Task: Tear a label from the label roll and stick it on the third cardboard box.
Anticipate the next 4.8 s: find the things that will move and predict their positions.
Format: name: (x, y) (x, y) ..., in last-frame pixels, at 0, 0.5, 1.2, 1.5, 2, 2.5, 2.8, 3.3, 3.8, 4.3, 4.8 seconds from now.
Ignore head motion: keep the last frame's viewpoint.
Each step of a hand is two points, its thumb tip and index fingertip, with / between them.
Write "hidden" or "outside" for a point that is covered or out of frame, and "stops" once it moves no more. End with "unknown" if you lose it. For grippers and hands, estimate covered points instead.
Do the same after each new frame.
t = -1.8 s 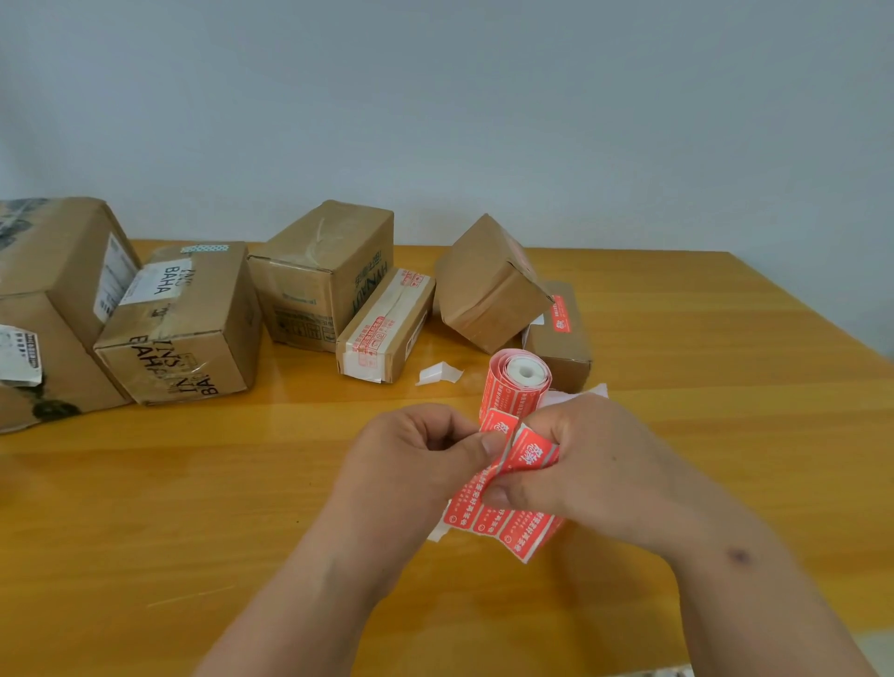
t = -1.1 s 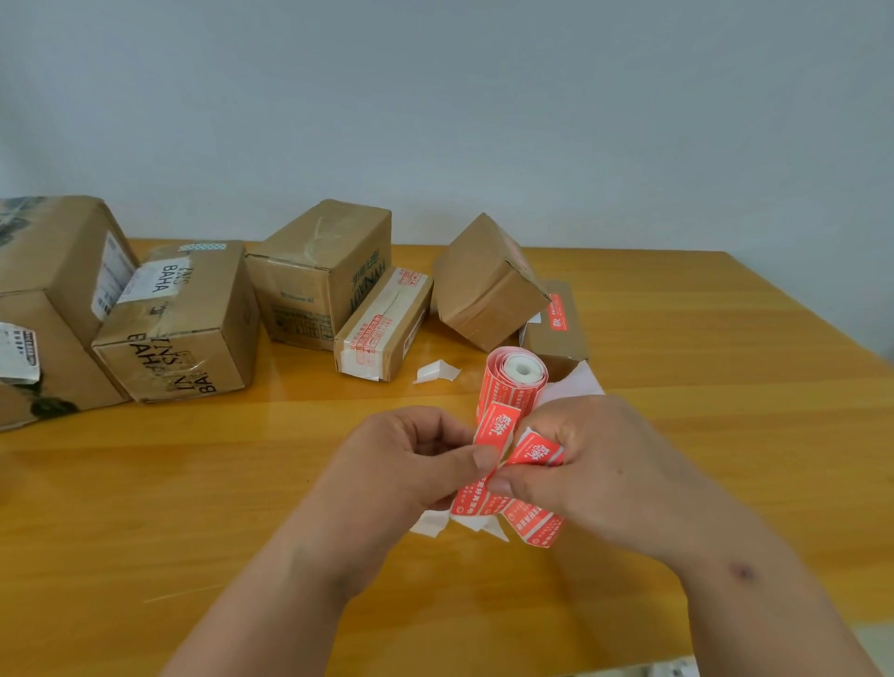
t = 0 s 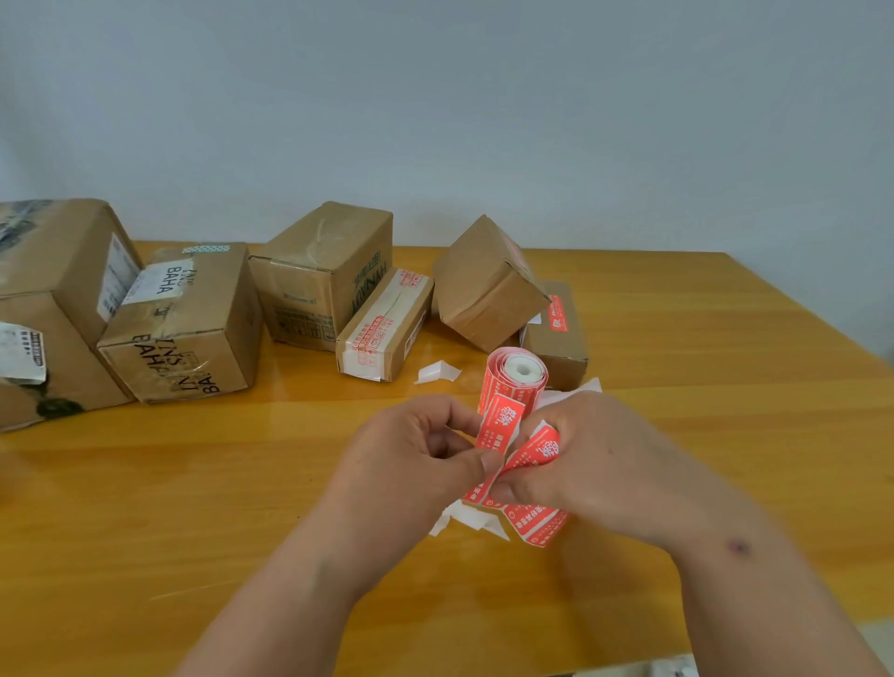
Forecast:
strip of red labels: (534, 505) (534, 497) (534, 498) (536, 496) (545, 485) (581, 551) (559, 567) stops
single red label: (492, 447) (488, 442) (485, 438) (479, 433) (445, 407) (461, 420) (462, 424) (470, 422) (472, 414) (471, 425) (467, 438)
left hand: (507, 446)/(504, 439) (502, 440)/(494, 438) (498, 436)/(491, 425) (492, 450)/(486, 418) (447, 415)/(444, 395) (458, 410)/(466, 405) (464, 409)/(469, 407) (465, 421)/(475, 427) (469, 420)/(475, 434) (473, 421)/(484, 444) (471, 426)/(478, 434)
right hand: (473, 488)/(490, 477) (477, 469)/(514, 477) (473, 480)/(513, 487) (486, 471)/(509, 475) (485, 463)/(509, 424) (488, 388)/(491, 409) (482, 410)/(484, 435) (484, 411)/(480, 441) (471, 424)/(470, 447) (473, 433)/(474, 457) (470, 445)/(477, 464)

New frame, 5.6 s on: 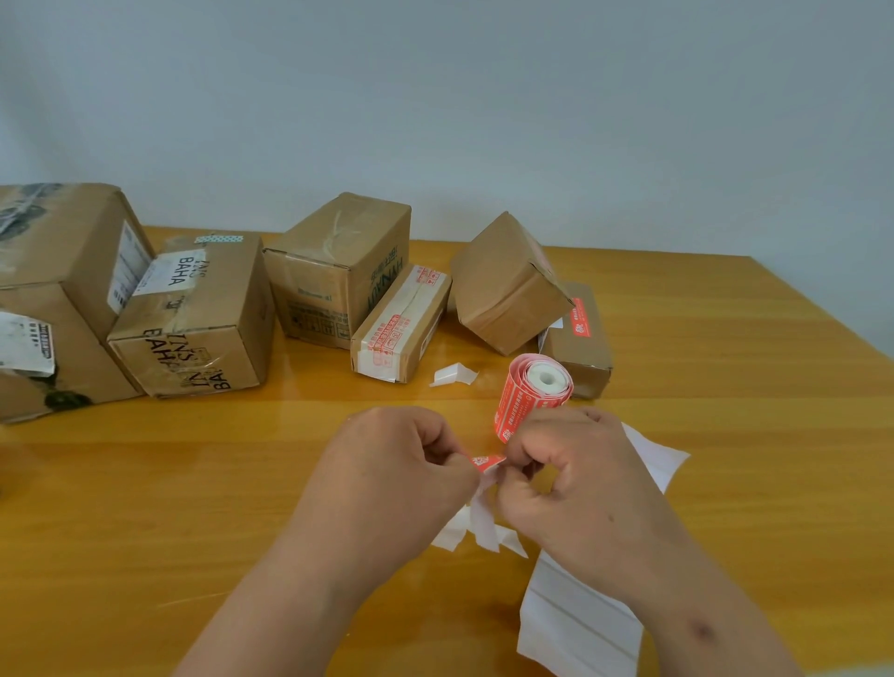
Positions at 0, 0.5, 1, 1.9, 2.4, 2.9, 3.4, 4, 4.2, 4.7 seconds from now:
single red label: (485, 472) (487, 479) (426, 439) (452, 426) (441, 414) (455, 391) (463, 362) (428, 413) (400, 418) (357, 404)
narrow taped cardboard box: (401, 324) (401, 324) (401, 324) (401, 324) (401, 324) (401, 324) (405, 315) (387, 379) (365, 443) (355, 458)
white label backing paper: hidden (504, 486) (532, 480) (494, 482) (494, 482) (494, 482) (494, 482) (494, 482) (494, 482) hidden
left hand: (457, 458)/(465, 483) (453, 461)/(449, 483) (403, 418)/(418, 434) (427, 420)/(448, 430) (434, 425)/(442, 419) (418, 403)/(435, 395) (421, 356)/(363, 288) (365, 424)/(365, 362) (308, 492)/(342, 429) (333, 454)/(351, 395)
right hand: (498, 471)/(516, 490) (514, 486)/(523, 499) (555, 470)/(580, 487) (425, 477)/(445, 431) (475, 403)/(458, 435) (478, 378)/(490, 413) (492, 348)/(487, 373) (458, 393)/(460, 423) (433, 390)/(434, 426) (393, 374)/(383, 407)

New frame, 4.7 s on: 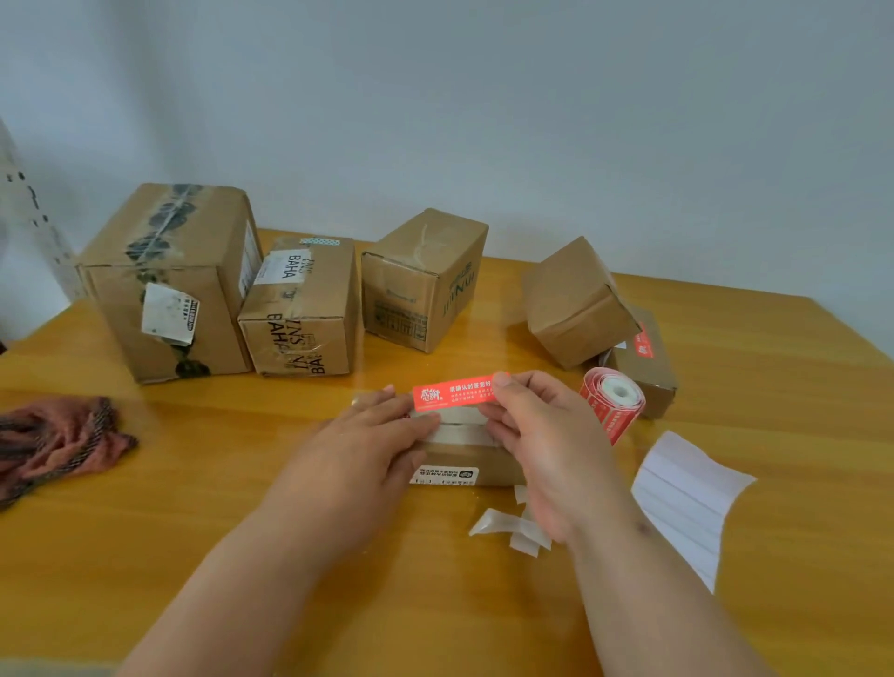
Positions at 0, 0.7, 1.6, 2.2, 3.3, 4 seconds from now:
single red label: (457, 394) (444, 408) (442, 416) (443, 419) stops
left hand: (431, 436)/(445, 387) (415, 399)/(409, 413) (417, 393)/(408, 410) (435, 399)/(409, 411) (403, 391)/(407, 397) (425, 409)/(411, 376)
right hand: (491, 371)/(479, 398) (480, 374)/(470, 411) (459, 393)/(474, 418) (457, 396)/(478, 420) (496, 390)/(507, 376) (478, 406)/(493, 374)

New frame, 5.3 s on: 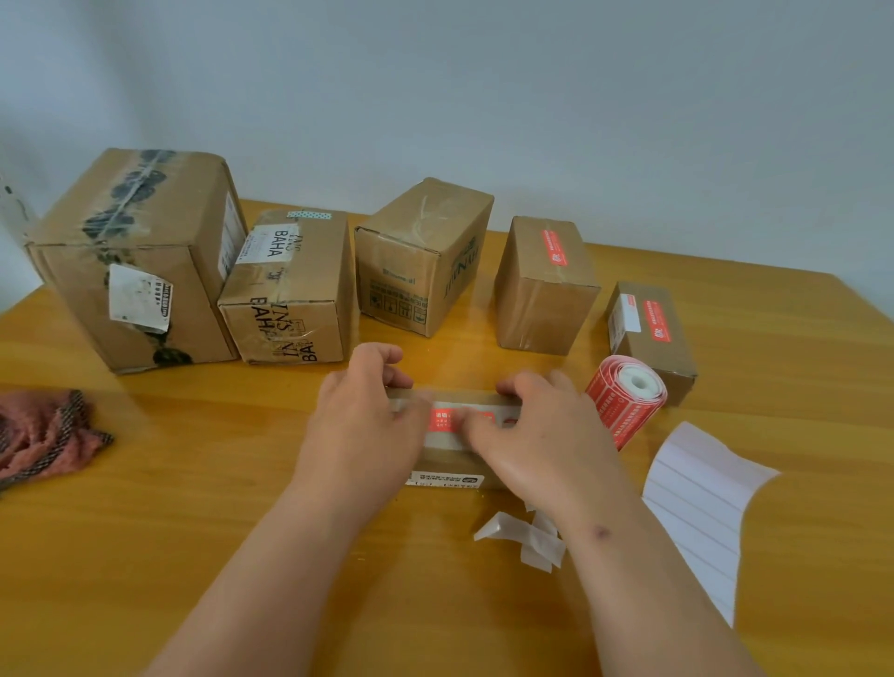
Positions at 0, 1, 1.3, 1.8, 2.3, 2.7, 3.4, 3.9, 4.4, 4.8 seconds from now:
strip of red labels: (698, 514) (698, 514) (698, 514) (698, 514) (698, 514) (725, 538) (663, 533) (643, 590) (633, 598) (636, 603)
single red label: (447, 420) (446, 424) (442, 402) hidden hidden hidden hidden hidden hidden hidden
narrow taped cardboard box: (447, 441) (448, 442) (442, 435) (428, 422) (442, 425) stops
left hand: (421, 388)/(404, 347) (394, 406)/(403, 352) (407, 433)/(396, 376) (364, 344)/(338, 391) (433, 369)/(438, 379) (554, 473)/(564, 493) (633, 525)/(628, 502) (642, 512)/(640, 522) (641, 513)/(634, 557) (639, 509)/(637, 561)
right hand: (462, 399)/(489, 379) (503, 409)/(491, 369) (489, 435)/(494, 367) (496, 389)/(514, 370) (567, 426)/(572, 413) (640, 612)/(632, 603) (705, 499)/(705, 516) (645, 516)/(656, 556) (616, 535)/(630, 562) (626, 537)/(645, 567)

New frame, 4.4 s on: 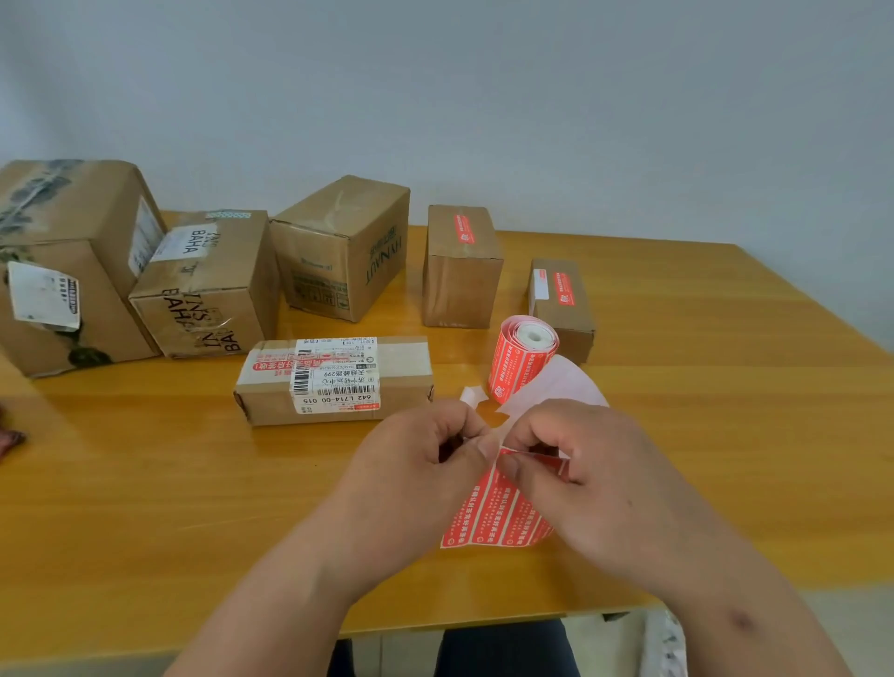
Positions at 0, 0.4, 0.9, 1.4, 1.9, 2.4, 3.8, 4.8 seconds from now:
strip of red labels: (503, 503) (503, 505) (504, 505) (512, 500) (511, 501) (517, 490) (520, 490) (537, 486)
single red label: hidden hidden hidden hidden hidden (487, 470) (480, 463) (488, 446)
left hand: (506, 429)/(504, 468) (505, 426)/(502, 468) (507, 419)/(501, 467) (510, 410)/(513, 456) (503, 420)/(507, 462) (511, 412)/(514, 444) (505, 425)/(502, 450) (507, 439)/(506, 397)
right hand: (489, 453)/(502, 474) (493, 450)/(515, 477) (506, 453)/(533, 478) (489, 456)/(515, 473) (491, 461)/(529, 486) (486, 477)/(510, 471) (479, 477)/(509, 464) (483, 474)/(499, 460)

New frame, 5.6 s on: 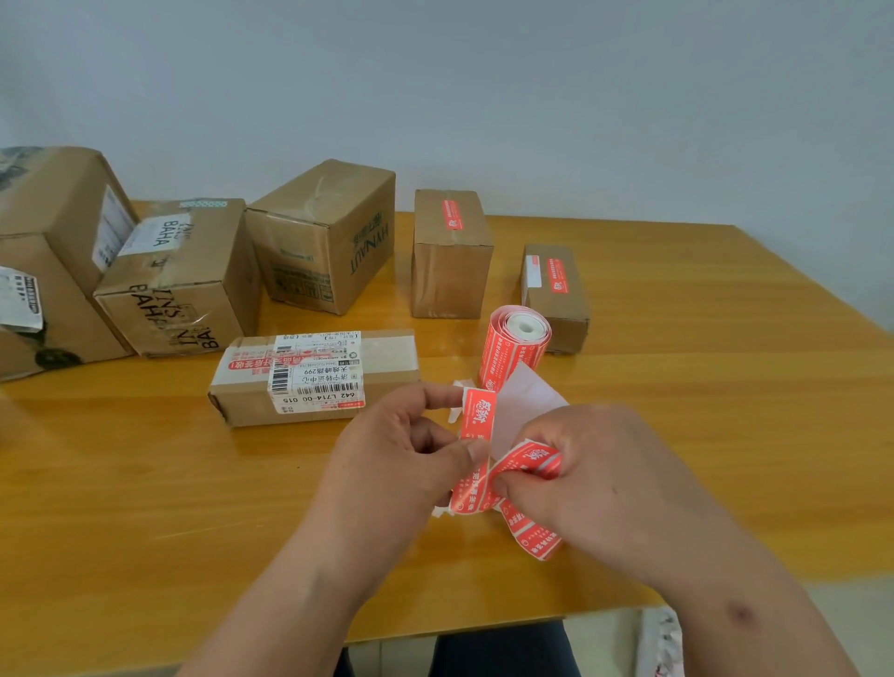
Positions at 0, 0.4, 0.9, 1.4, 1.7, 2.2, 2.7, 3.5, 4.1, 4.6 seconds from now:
strip of red labels: (531, 496) (534, 496) (534, 485) (556, 450) (534, 504) stops
single red label: (474, 449) (473, 448) (460, 428) (433, 410) (442, 416) (447, 415) (441, 437) (377, 379) (360, 354) (355, 355)
white label backing paper: hidden hidden hidden hidden hidden hidden hidden (451, 391) (424, 392) (394, 394)
left hand: (491, 440)/(482, 398) (481, 449)/(471, 392) (472, 425)/(460, 383) (444, 405)/(431, 370) (457, 412)/(443, 374) (462, 416)/(422, 380) (459, 415)/(465, 425) (335, 382)/(347, 402) (330, 356)/(339, 359) (264, 308)/(331, 306)
right hand: (480, 460)/(534, 491) (479, 463)/(532, 494) (485, 470)/(526, 504) (522, 407)/(556, 338) (501, 387)/(499, 388) (465, 429)/(465, 461) (444, 419)/(439, 445) (475, 386)/(473, 406) (399, 310)/(389, 383) (380, 344)/(382, 373)

